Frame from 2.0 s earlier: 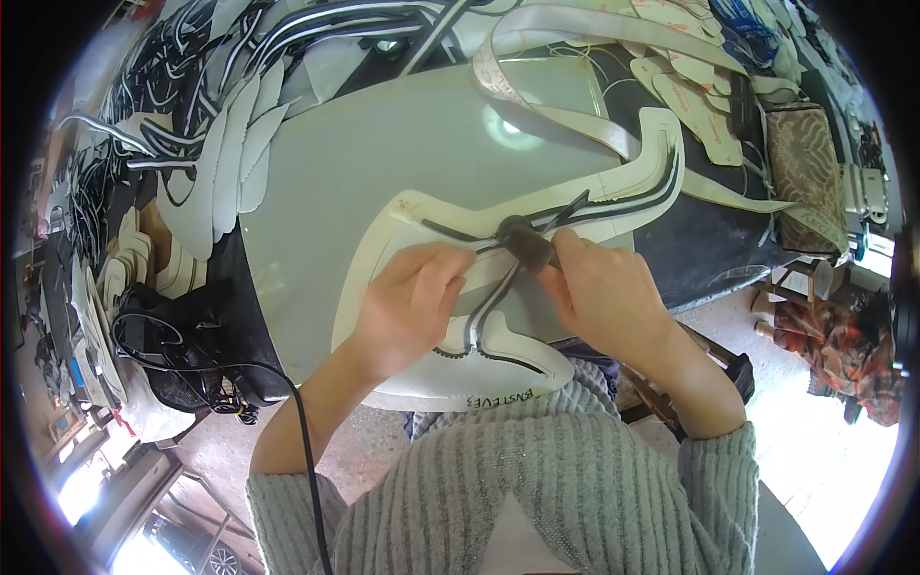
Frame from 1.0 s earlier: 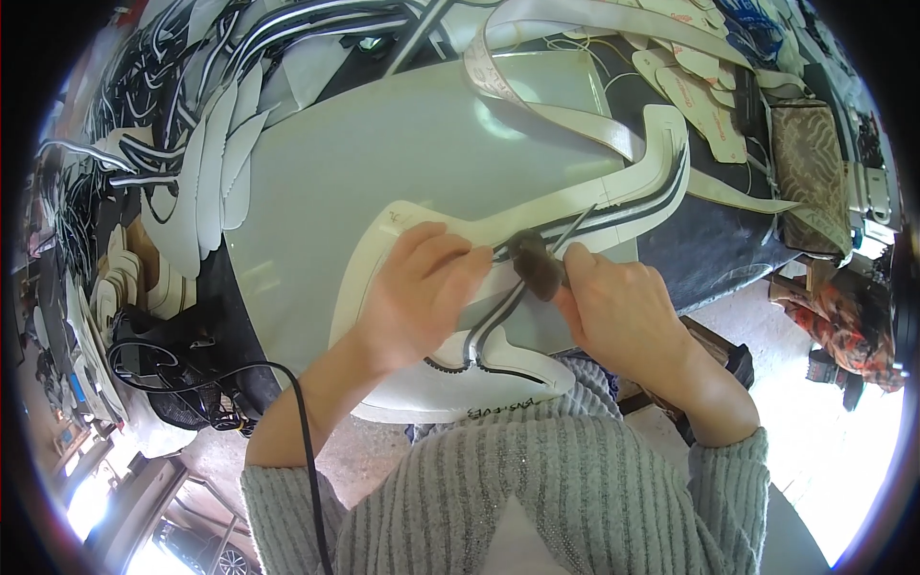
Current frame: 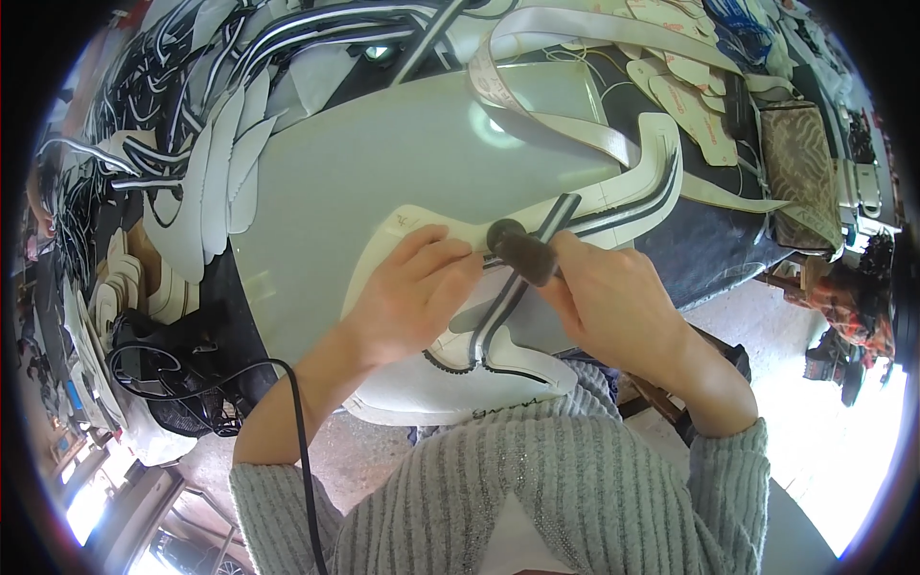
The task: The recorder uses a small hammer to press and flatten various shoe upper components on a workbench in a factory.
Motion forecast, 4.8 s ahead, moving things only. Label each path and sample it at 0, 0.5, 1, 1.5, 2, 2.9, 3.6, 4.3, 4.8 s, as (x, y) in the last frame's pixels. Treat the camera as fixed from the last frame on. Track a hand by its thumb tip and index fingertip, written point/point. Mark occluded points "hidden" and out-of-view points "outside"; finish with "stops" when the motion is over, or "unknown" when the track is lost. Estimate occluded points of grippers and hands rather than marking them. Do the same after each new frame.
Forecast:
small hammer with wooden handle: (525, 253) (517, 260) (513, 259) (517, 259) (493, 254) (484, 258) (485, 248) (469, 255) (455, 252)
cream shoe template marked BNSTEVE3: (463, 295) (458, 292) (458, 295) (452, 295) (446, 295) (443, 294) (438, 292) (434, 290) (428, 289)
left hand: (462, 288)/(477, 267) (448, 270)/(459, 246) (447, 283)/(464, 260) (438, 265)/(449, 255) (430, 259)/(435, 248) (405, 258)/(419, 237) (402, 269)/(423, 248) (387, 260)/(411, 251) (391, 264)/(405, 250)
right hand: (532, 276)/(570, 273) (523, 283)/(564, 279) (516, 286)/(556, 283) (507, 287)/(547, 282) (499, 282)/(541, 279) (493, 281)/(534, 275) (492, 273)/(533, 267) (481, 269)/(523, 258) (466, 268)/(505, 252)

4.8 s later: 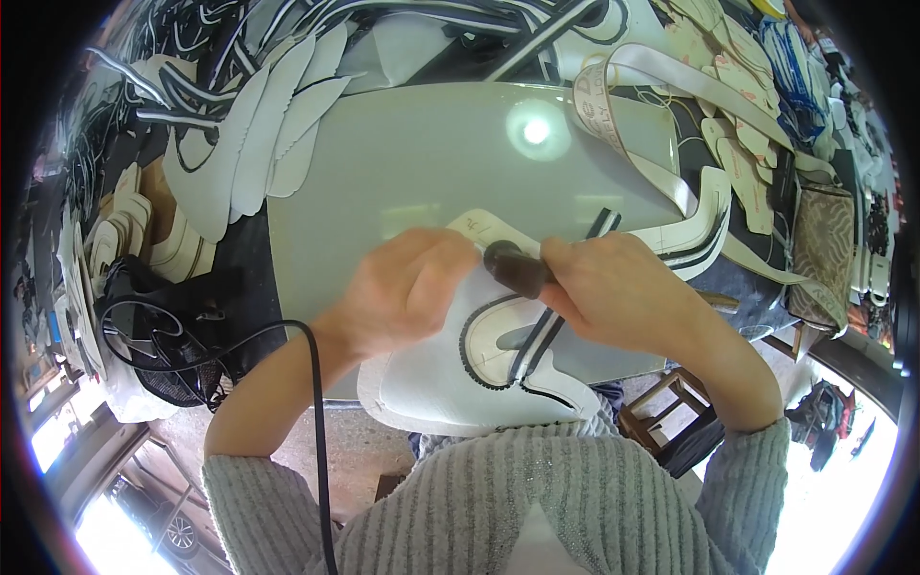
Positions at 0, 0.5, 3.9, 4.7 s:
small hammer with wooden handle: (517, 269) (515, 269) (636, 215) (639, 206)
white shoe upper with striped trim: (443, 367) (439, 360) (615, 12) (615, 12)
left hand: (447, 267)/(470, 256) (422, 253)/(456, 240) (315, 85)/(254, 48) unknown
right hand: (528, 287)/(565, 278) (529, 278)/(565, 267) (621, 235)/(607, 240) (626, 220)/(602, 229)

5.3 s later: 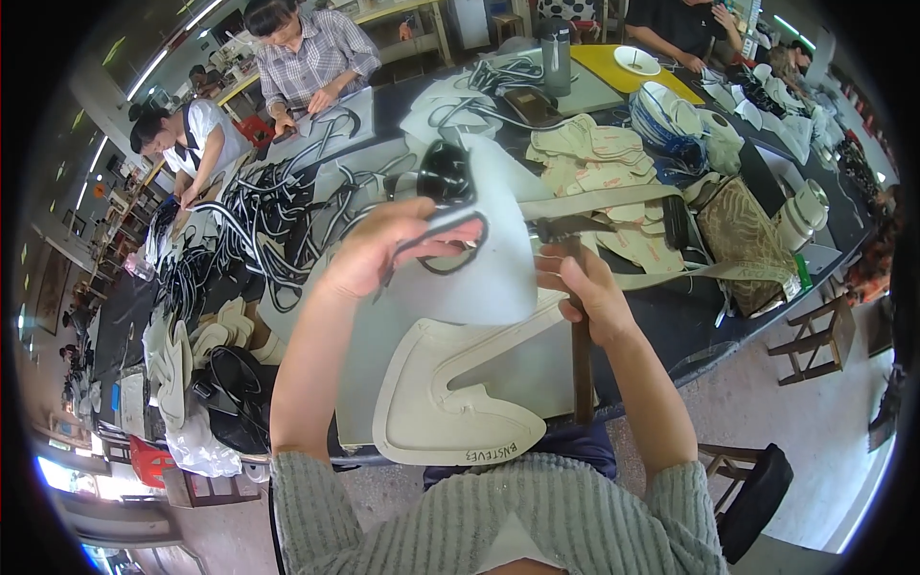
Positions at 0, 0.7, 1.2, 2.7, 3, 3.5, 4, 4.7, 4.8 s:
small hammer with wooden handle: (572, 244) (741, 316) (629, 298) (497, 267) (488, 270) (486, 276) stops
cream shoe template marked BNSTEVE3: (438, 377) (443, 391) (390, 361) (424, 357) stops
white shoe upper with striped trim: (482, 266) (691, 284) (566, 288) (451, 378) (454, 382) stops
left hand: (423, 219)/(458, 213) (490, 366)/(500, 302) (457, 373)/(455, 329) (404, 366)/(396, 350) (414, 378)/(400, 363) (415, 387)/(396, 361) (418, 390)/(390, 348) (450, 396)/(450, 369) (449, 398)/(450, 372)
right hand: (557, 256)/(546, 262) (731, 300)/(731, 288) (595, 301)/(599, 291) (486, 305)/(494, 287) stops

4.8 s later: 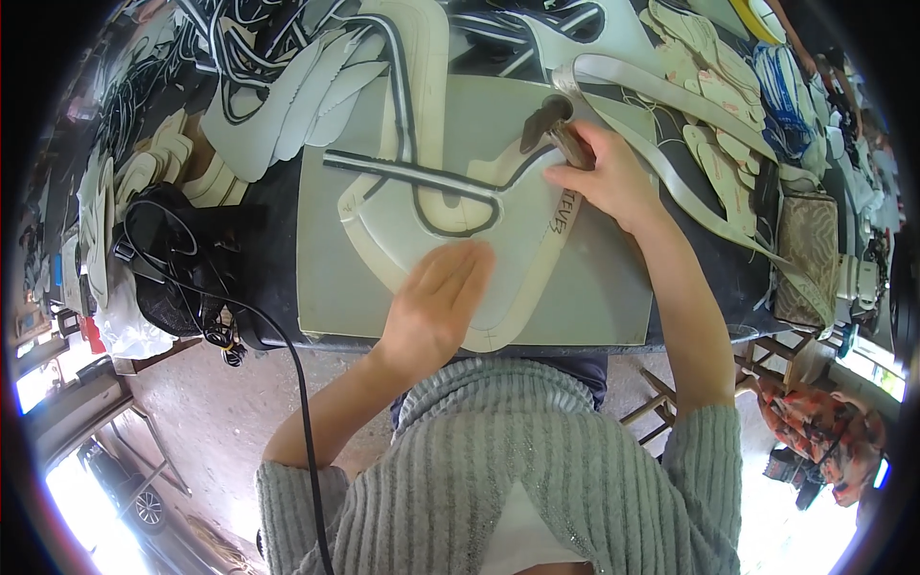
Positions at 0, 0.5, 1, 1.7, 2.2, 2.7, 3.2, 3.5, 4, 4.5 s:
small hammer with wooden handle: (556, 131) (561, 132) (574, 120) (575, 166) (579, 211) (575, 212) (572, 210) (570, 211) (571, 209) (584, 205)
white shoe upper with striped trim: (463, 262) (457, 268) (463, 262) (452, 285) (446, 293) (451, 291) stops
left hand: (467, 284)/(483, 252) (483, 273)/(507, 226) (480, 277)/(519, 237) (487, 277)/(502, 253) (513, 227)/(514, 205) (524, 214)/(525, 201) (527, 215)/(532, 197) (522, 216)/(531, 194) (527, 212)/(538, 191) (519, 222)/(545, 214)
right hand: (548, 176)/(553, 145) (549, 168)/(569, 142) (557, 170)/(579, 142) (569, 202)/(596, 183) (577, 230)/(602, 240) (576, 232)/(594, 238) (573, 231)/(594, 244) (572, 230)/(593, 242) (572, 229)/(590, 241) (585, 222)/(602, 234)

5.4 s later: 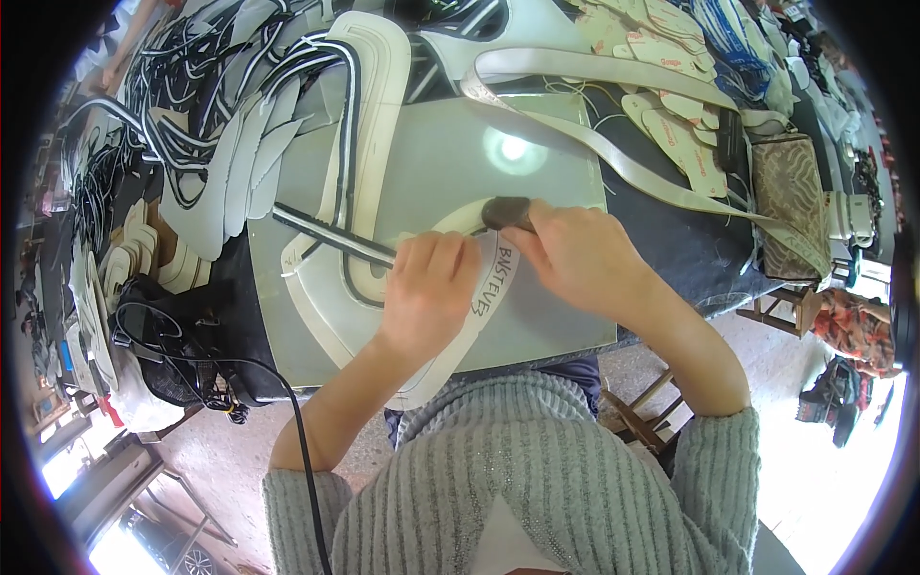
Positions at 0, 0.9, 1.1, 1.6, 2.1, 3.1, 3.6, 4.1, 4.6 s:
small hammer with wooden handle: (507, 214) (494, 212) (487, 215) (492, 216) (476, 235) (473, 241) (481, 244) (462, 246) (465, 253)
left hand: (457, 270)/(472, 241) (452, 273)/(466, 249) (453, 274)/(466, 250) (448, 277)/(457, 256) (448, 283)/(457, 259) (439, 284)/(446, 264) (427, 282)/(427, 259) (428, 291)/(433, 273) (418, 295)/(431, 281)
right hand: (509, 234)/(542, 236) (492, 238)/(530, 239) (485, 237)/(525, 241) (494, 238)/(528, 237) (483, 251)/(513, 247) (475, 255)/(516, 253) (486, 263)/(516, 258) (468, 272)/(505, 267) (469, 273)/(509, 272)

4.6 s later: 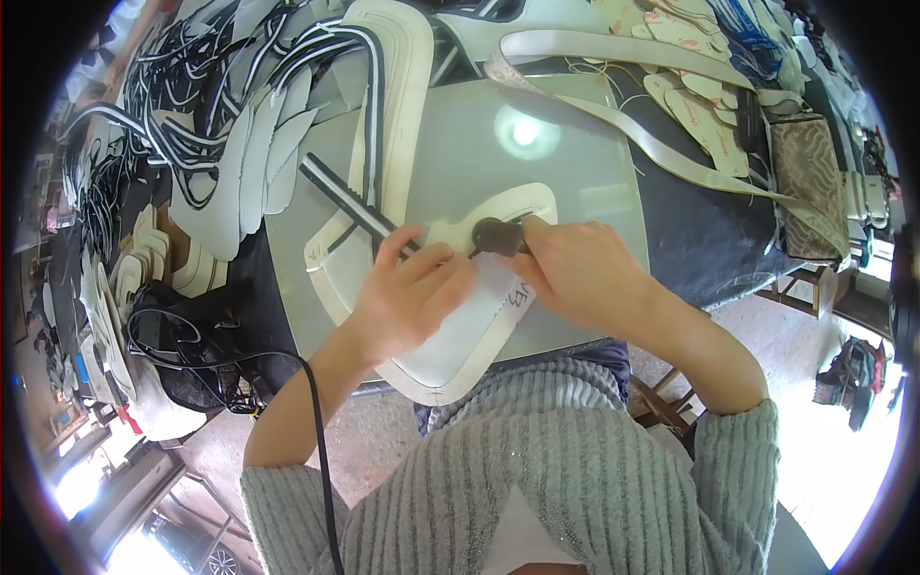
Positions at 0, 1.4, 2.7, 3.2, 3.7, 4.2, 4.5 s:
small hammer with wooden handle: (499, 237) (482, 259) (532, 196) (591, 238) (569, 250) (555, 248) (532, 184)
cream shoe template marked BNSTEVE3: (408, 269) (408, 269) (435, 296) (476, 223) (461, 223) stops
white shoe upper with striped trim: (434, 325) (432, 328) (449, 349) (434, 264) (426, 273) (425, 265) (423, 265)
left hand: (450, 283)/(466, 267) (440, 269)/(446, 257) (445, 343)/(447, 312) (497, 298)/(475, 241) (497, 312)/(486, 243) (497, 307)/(492, 272) (497, 311)/(494, 280)
right hand: (505, 258)/(544, 256) (487, 273)/(526, 267) (537, 251)/(550, 225) (582, 269)/(597, 259) (559, 275)/(581, 270) (544, 273)/(558, 264) (514, 240)/(525, 205)

